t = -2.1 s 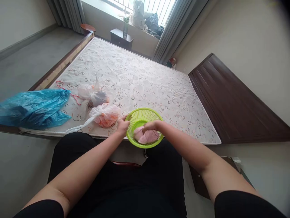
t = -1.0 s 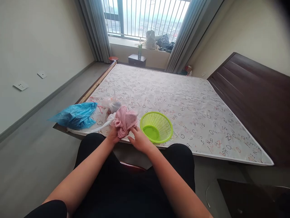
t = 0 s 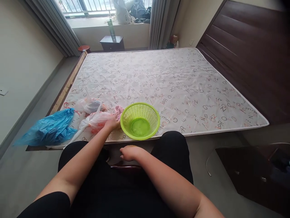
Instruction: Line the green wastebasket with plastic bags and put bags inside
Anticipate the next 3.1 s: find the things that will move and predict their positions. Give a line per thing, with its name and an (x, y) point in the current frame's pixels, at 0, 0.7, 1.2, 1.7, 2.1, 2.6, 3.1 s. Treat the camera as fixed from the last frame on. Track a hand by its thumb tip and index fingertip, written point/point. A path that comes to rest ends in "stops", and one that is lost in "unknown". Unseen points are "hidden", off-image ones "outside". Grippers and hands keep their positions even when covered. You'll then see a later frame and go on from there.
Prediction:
pink cloth: (118, 113) (104, 122) stops
white plastic bag with orange logo: (97, 122) (93, 129) (91, 164) (107, 154) (107, 155) (97, 148) (88, 159)
left hand: (121, 119)/(120, 114) (82, 133)/(86, 131) (81, 167)/(92, 158) (91, 159)/(96, 155) (67, 151)/(75, 145) (52, 147)/(57, 143) (70, 175)/(80, 166)
right hand: (121, 158)/(121, 155) (116, 154)/(114, 153) (92, 165)/(97, 159) (116, 150)/(121, 152) (141, 136)/(142, 135) (146, 125)/(147, 126) (115, 148)/(117, 149)

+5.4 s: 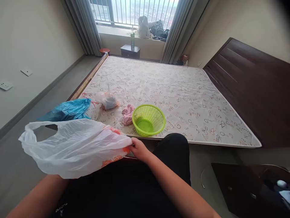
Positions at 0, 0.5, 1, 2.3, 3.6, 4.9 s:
white plastic bag with orange logo: (79, 147) (101, 119) (110, 112) (112, 118) stops
white plastic bag with orange lettering: (108, 101) (108, 101) (108, 101) (111, 97) (116, 153) (123, 149)
right hand: (127, 145)/(125, 144) (127, 129)/(125, 128) (129, 128)/(125, 128) (119, 151)/(119, 152) (133, 146)/(130, 144) (131, 149)/(130, 147)

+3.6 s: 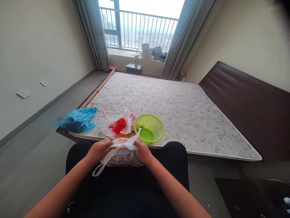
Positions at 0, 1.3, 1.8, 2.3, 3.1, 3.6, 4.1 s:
white plastic bag with orange lettering: (121, 154) (126, 155) (129, 148) (128, 151) (117, 153) (123, 145) (136, 151)
left hand: (113, 146)/(114, 148) (117, 159)/(119, 158) unknown
right hand: (136, 150)/(133, 148) (133, 155)/(132, 154) (130, 161)/(128, 159) (134, 155)/(133, 153) (131, 144)/(130, 140) (140, 143)/(139, 142) (150, 140)/(151, 141)

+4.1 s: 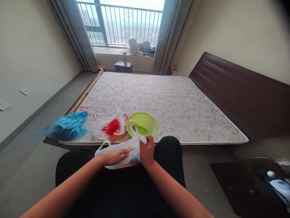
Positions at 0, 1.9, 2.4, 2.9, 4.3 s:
white plastic bag with orange lettering: (127, 153) (103, 134) (113, 129) (108, 131) (108, 131)
crumpled blue and white bag bundle: hidden hidden (110, 117) hidden (107, 123)
right hand: (141, 139)/(143, 140) (115, 126)/(115, 125) (120, 125)/(124, 123) (126, 155)/(126, 155) (124, 159)/(123, 160)

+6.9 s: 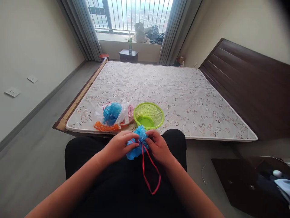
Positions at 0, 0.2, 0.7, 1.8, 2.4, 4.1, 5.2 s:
blue bag with red drawstring: (137, 143) (141, 146) (142, 144) (129, 140) (124, 140) (76, 172) (106, 112)
left hand: (137, 144)/(139, 141) (138, 147)/(139, 147) (134, 141)/(133, 142) (93, 139)/(85, 146) (97, 137)/(89, 139) unknown
right hand: (145, 137)/(145, 137) (149, 134)/(149, 134) (154, 128)/(155, 128) (160, 128)/(160, 130) (161, 125)/(161, 128) (123, 132)/(122, 134) (129, 91)/(131, 89)

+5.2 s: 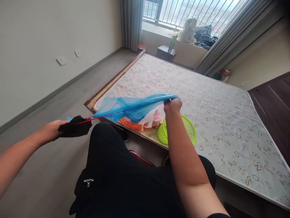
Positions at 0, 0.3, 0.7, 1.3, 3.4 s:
blue bag with red drawstring: (135, 107) (137, 104) (153, 102) (148, 92) (135, 98)
black plastic bag: hidden hidden (79, 137) (105, 121) (143, 104)
right hand: (171, 96)/(174, 95) (175, 94)/(178, 92) (177, 86)/(177, 83) (137, 117)/(132, 112) (148, 155)/(143, 151)

